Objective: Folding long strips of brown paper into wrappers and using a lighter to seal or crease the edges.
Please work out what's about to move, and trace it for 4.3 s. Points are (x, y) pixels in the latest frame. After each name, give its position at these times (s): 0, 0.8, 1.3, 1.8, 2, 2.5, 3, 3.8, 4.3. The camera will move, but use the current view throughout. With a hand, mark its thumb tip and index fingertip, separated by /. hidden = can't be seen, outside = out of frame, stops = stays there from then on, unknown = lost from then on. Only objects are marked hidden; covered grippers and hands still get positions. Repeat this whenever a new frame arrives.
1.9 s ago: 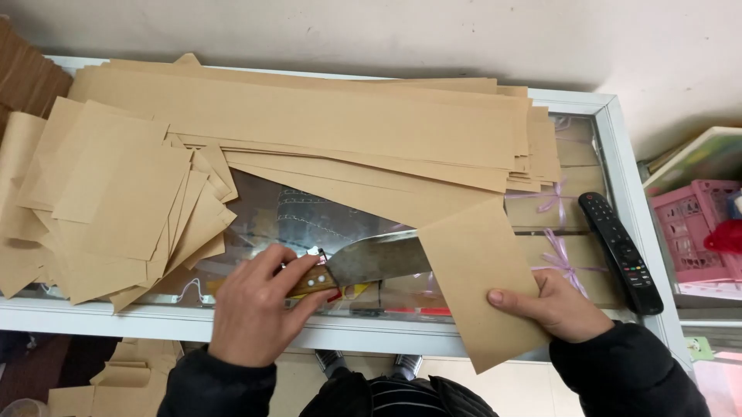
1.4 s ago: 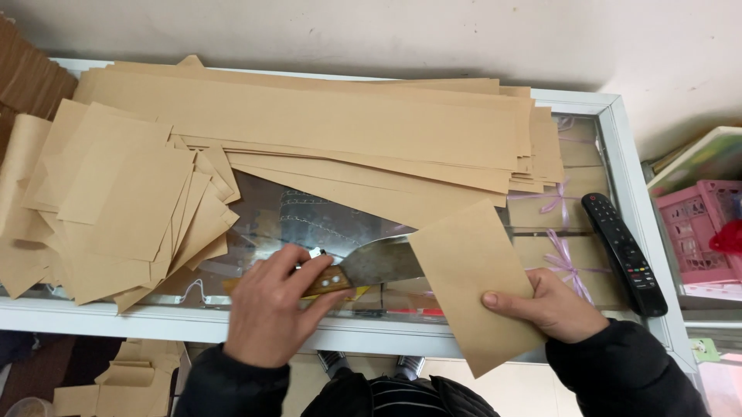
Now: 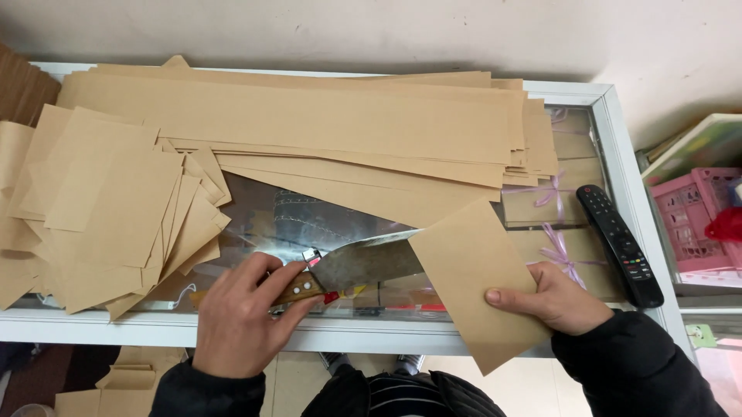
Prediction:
wooden-handled knife: (348, 268) (361, 273) (343, 271) (348, 271) (343, 274) (340, 273) (359, 279) (217, 256) (74, 242)
short folded brown paper: (480, 284) (458, 293) (476, 292) (465, 297) (467, 300) (473, 310) (460, 318) (414, 253) (188, 247)
left hand: (318, 300)/(300, 263) (347, 300)/(322, 266) (314, 305)/(292, 268) (326, 299)/(307, 262) (322, 306)/(299, 268) (318, 303)/(297, 266) (342, 302)/(325, 264) (247, 286)/(218, 258) (186, 286)/(146, 232)
right hand: (490, 296)/(477, 294) (471, 304)/(457, 305) (487, 305)/(473, 301) (479, 312)/(464, 312) (479, 312)/(463, 310) (487, 322)/(472, 318) (473, 332)/(460, 331) (437, 260)/(419, 259) (299, 276)/(282, 281)

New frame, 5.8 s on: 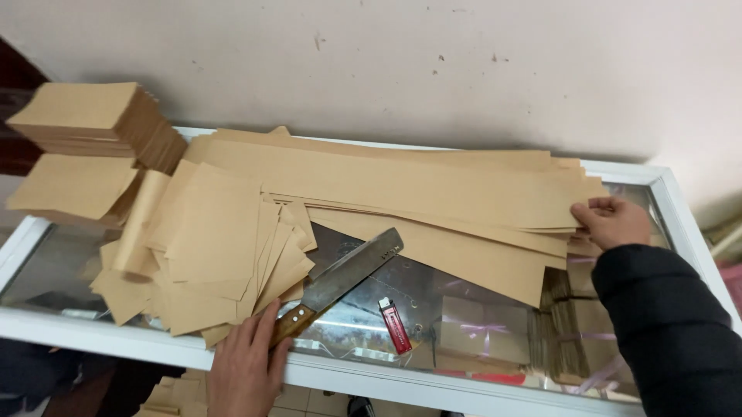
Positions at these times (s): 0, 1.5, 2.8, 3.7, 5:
long brown paper strip: (400, 185) (483, 266) (505, 315) (501, 315) (499, 320)
left hand: (289, 342)/(275, 301) (329, 188)/(315, 163) (541, 358)/(544, 321) (544, 359)/(546, 322) (545, 365)/(546, 327)
right hand: (574, 208)/(587, 210) outside/(734, 382) (598, 348)/(604, 359) stops

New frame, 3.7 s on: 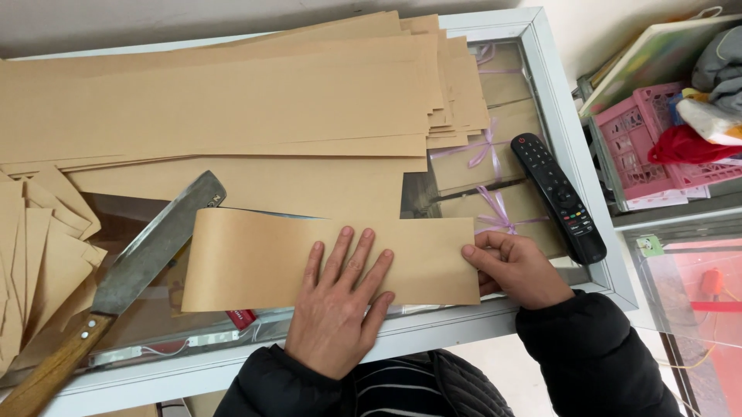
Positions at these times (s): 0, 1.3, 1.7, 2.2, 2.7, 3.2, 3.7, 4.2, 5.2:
long brown paper strip: (334, 262) (336, 262) (337, 264) (390, 252) (379, 254) (382, 264) (383, 271) (398, 268) (361, 280)
left hand: (392, 293)/(392, 250) (395, 298)/(394, 255) (396, 299)/(392, 256) (293, 307)/(286, 284) (231, 321)/(220, 287) (320, 298)/(316, 261) (338, 302)/(338, 249) (282, 301)/(278, 250) (249, 303)/(250, 259)
right hand: (465, 250)/(468, 260) (467, 249)/(468, 255) (466, 249)/(467, 256) (513, 240)/(506, 247) (510, 235)/(506, 246) (512, 241)/(517, 256) (507, 250)/(516, 267) (516, 245)/(511, 254) (279, 302)/(273, 272)

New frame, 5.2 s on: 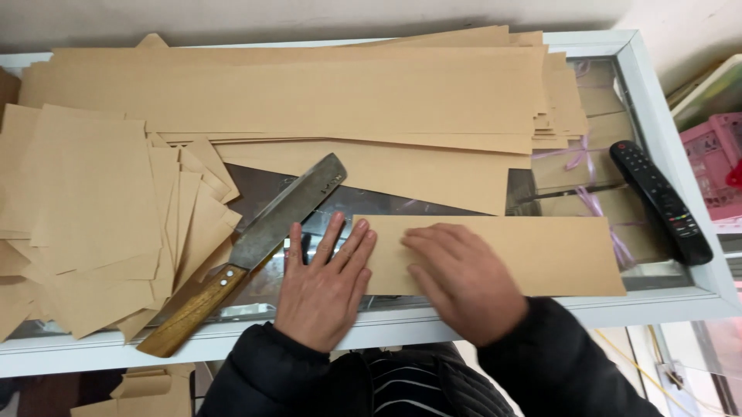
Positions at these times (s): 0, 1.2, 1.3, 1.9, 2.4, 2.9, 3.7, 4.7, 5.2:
red lighter: (289, 250) (338, 245) (343, 237) (343, 213) (346, 272) (343, 207) (348, 277) (318, 282) hidden
left hand: (370, 271)/(374, 231) (350, 255)/(347, 237) (350, 248)/(350, 234) (347, 223)/(344, 210) (348, 284)/(353, 266) (348, 220)/(345, 206) (354, 289)/(353, 274) (317, 281)/(299, 244) (365, 255)/(333, 235)
right hand: (409, 268)/(404, 241) (366, 289)/(361, 252) (364, 291)/(361, 253) (364, 291)/(363, 254) (368, 289)/(366, 252) (372, 290)/(366, 252) (374, 294)/(367, 254) (419, 267)/(413, 207) (400, 270)/(420, 214)

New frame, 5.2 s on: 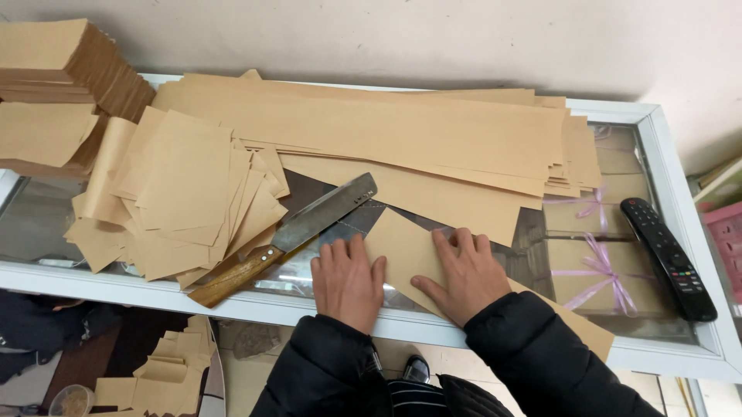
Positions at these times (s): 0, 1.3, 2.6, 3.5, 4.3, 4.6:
wooden-handled knife: (291, 236) (291, 236) (299, 261) (309, 263) (313, 263) (336, 263)
long brown paper strip: (487, 284) (466, 307) (471, 286) (443, 285) (450, 292) (427, 294)
left hand: (384, 261)/(360, 240) (336, 253)/(330, 243) (281, 291)/(261, 267) (295, 294)/(273, 267) (298, 290)/(282, 261) (322, 287)/(305, 260)
right hand: (412, 280)/(437, 236) (459, 296)/(447, 294) (476, 277)/(463, 276) (441, 279)/(432, 277) (449, 287)/(442, 288) (426, 290)/(415, 289)

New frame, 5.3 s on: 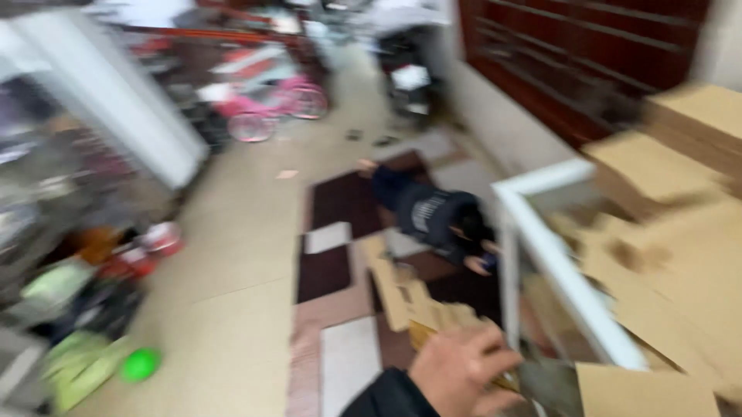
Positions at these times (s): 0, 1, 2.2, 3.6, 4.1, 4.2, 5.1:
wooden-handled knife: (545, 382) (230, 402) outside outside outside outside outside
long brown paper strip: hidden (353, 330) (363, 343) outside outside outside hidden
left hand: (525, 397)/(517, 361) outside/(213, 403) outside outside outside outside outside

